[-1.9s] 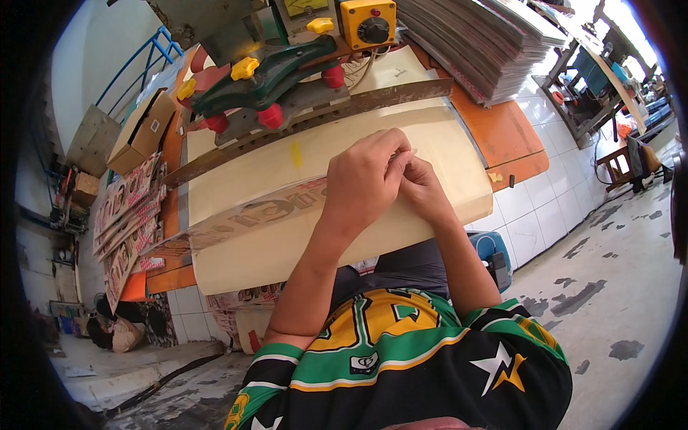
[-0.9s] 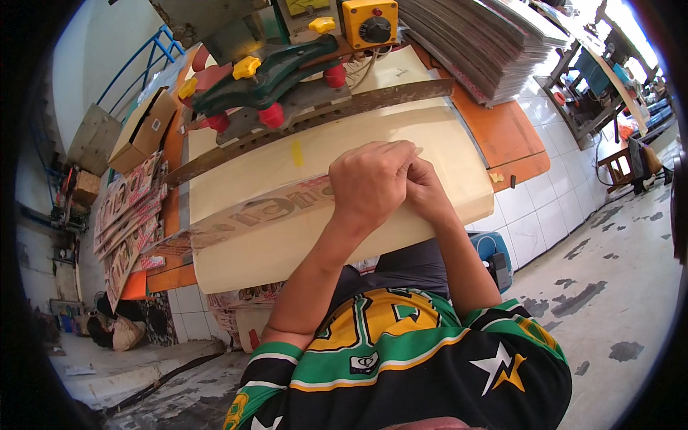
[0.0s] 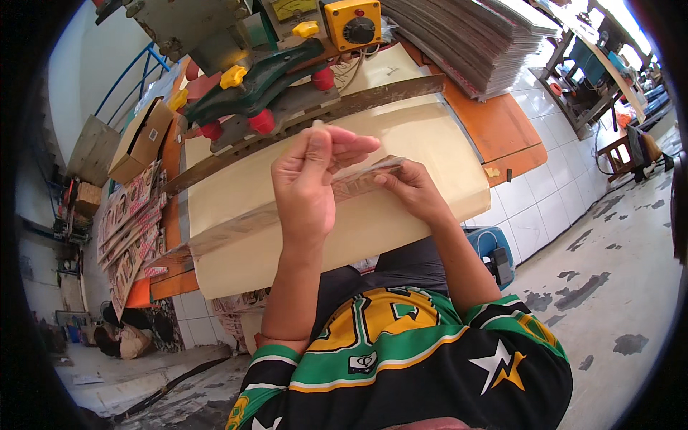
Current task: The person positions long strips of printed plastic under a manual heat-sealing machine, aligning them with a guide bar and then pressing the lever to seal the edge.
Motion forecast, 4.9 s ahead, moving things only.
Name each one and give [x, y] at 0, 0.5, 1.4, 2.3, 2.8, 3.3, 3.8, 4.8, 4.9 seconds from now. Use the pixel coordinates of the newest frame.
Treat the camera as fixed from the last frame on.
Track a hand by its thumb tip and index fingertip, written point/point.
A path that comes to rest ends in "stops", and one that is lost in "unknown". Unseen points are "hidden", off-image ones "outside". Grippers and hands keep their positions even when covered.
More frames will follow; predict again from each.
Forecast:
printed plastic strip: [269, 214] [344, 204] [471, 220] [497, 213] [483, 177] [460, 163] [440, 165] [498, 235] [510, 217]
thin clear plastic offcut: [349, 167] [213, 271] [220, 319] [235, 311] [100, 315] [141, 242] [257, 215] [321, 354] [281, 349]
left hand: [316, 132]/[347, 134] [110, 268]/[107, 262] [110, 336]/[111, 339] [118, 335]/[119, 337] [87, 309]/[87, 305] [138, 247]/[141, 233] [273, 213]/[273, 205] [262, 365]/[289, 376] [211, 366]/[242, 377]
right hand: [377, 177]/[370, 173] [464, 154]/[458, 148] [581, 124]/[571, 113] [582, 129]/[572, 119] [587, 119]/[577, 106] [586, 112]/[577, 98] [589, 116]/[581, 101] [582, 110]/[573, 132] [592, 119]/[582, 137]

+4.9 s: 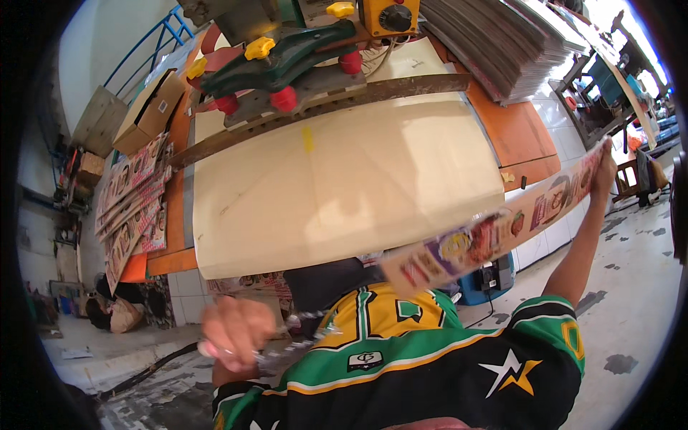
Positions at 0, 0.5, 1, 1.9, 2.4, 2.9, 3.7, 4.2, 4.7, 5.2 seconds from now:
printed plastic strip: [516, 223] [505, 173] [491, 167] [324, 188] [305, 191] [309, 190] [158, 239] [119, 175] [126, 178] [128, 171]
thin clear plastic offcut: [285, 342] [293, 317] hidden hidden hidden hidden hidden hidden hidden hidden
left hand: [210, 358]/[242, 369] [306, 320]/[291, 327] [292, 316]/[291, 319] [289, 297]/[286, 293] [329, 298]/[328, 281] [306, 270]/[318, 260] [158, 268]/[159, 255] [108, 200]/[109, 201] [114, 200]/[118, 195] [128, 202]/[127, 190]
right hand: [606, 136]/[594, 152] [610, 153]/[596, 154] [599, 151]/[586, 152] [467, 149]/[466, 140] [440, 157]/[434, 143] [432, 176]/[425, 160] [408, 203]/[409, 210] [409, 198]/[409, 205] [411, 201]/[410, 207] [414, 202]/[413, 208]

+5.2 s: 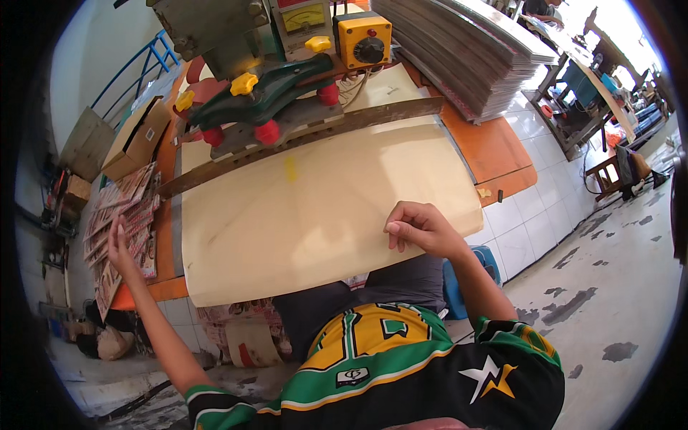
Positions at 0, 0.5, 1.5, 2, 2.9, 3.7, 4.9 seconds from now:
printed plastic strip: [500, 27] [500, 27] [497, 18] [497, 17] [516, 31] [552, 45] [331, 209]
left hand: [119, 228]/[117, 216] [205, 269]/[204, 258] [221, 266]/[223, 257] [222, 265]/[224, 256] [224, 265]/[225, 256] [226, 263]/[226, 255] [189, 248]/[187, 246]
right hand: [394, 225]/[394, 231] [533, 108]/[526, 105] [558, 51]/[559, 62] [559, 50]/[560, 65] [600, 87]/[592, 89] [598, 119]/[591, 106] [501, 156]/[490, 148]

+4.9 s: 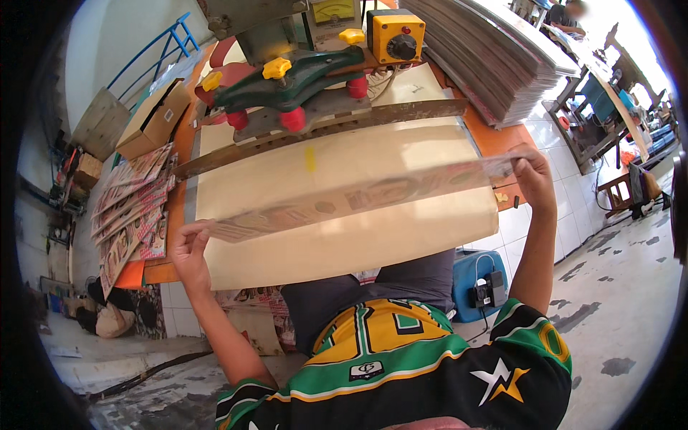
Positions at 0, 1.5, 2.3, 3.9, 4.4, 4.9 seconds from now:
printed plastic strip: [355, 200] [359, 222] [348, 194] [328, 166] [322, 168] [323, 168]
left hand: [203, 231]/[200, 229] [188, 233]/[196, 232] [212, 224]/[204, 207] [212, 196]/[216, 191] stops
right hand: [520, 162]/[510, 153] [490, 157]/[481, 162] [460, 163]/[464, 150] [441, 137]/[442, 130] stops

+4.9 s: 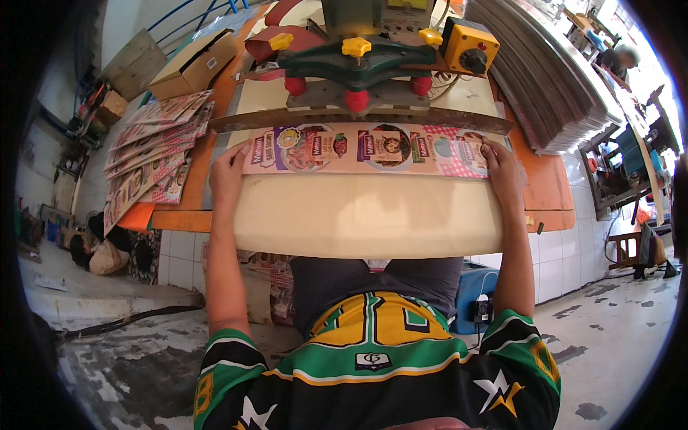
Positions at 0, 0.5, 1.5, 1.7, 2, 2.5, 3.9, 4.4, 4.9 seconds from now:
left hand: [245, 148]/[248, 142] [245, 147]/[248, 143] [245, 147]/[247, 142] [245, 148]/[247, 142] [246, 173]/[246, 162] stops
right hand: [486, 147]/[487, 140] [486, 148]/[488, 143] [485, 148]/[485, 143] [487, 148]/[486, 143] [489, 161]/[487, 153] stops

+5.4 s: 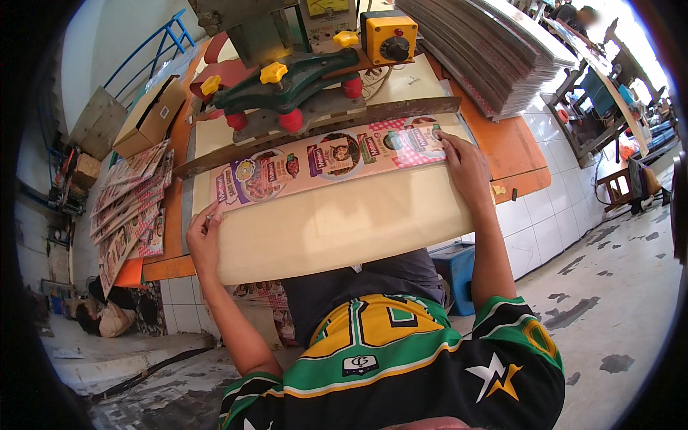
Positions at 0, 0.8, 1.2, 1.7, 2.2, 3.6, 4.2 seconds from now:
left hand: [219, 213]/[214, 202] [218, 213]/[214, 203] [218, 213]/[214, 203] [215, 207]/[211, 195] [215, 188]/[213, 174] [216, 186]/[209, 175] [211, 189]/[199, 178]
right hand: [447, 143]/[444, 134] [447, 143]/[445, 134] [447, 144]/[444, 134] [446, 142]/[444, 135] [436, 130]/[435, 123] [438, 130]/[437, 115] [448, 132]/[451, 110]

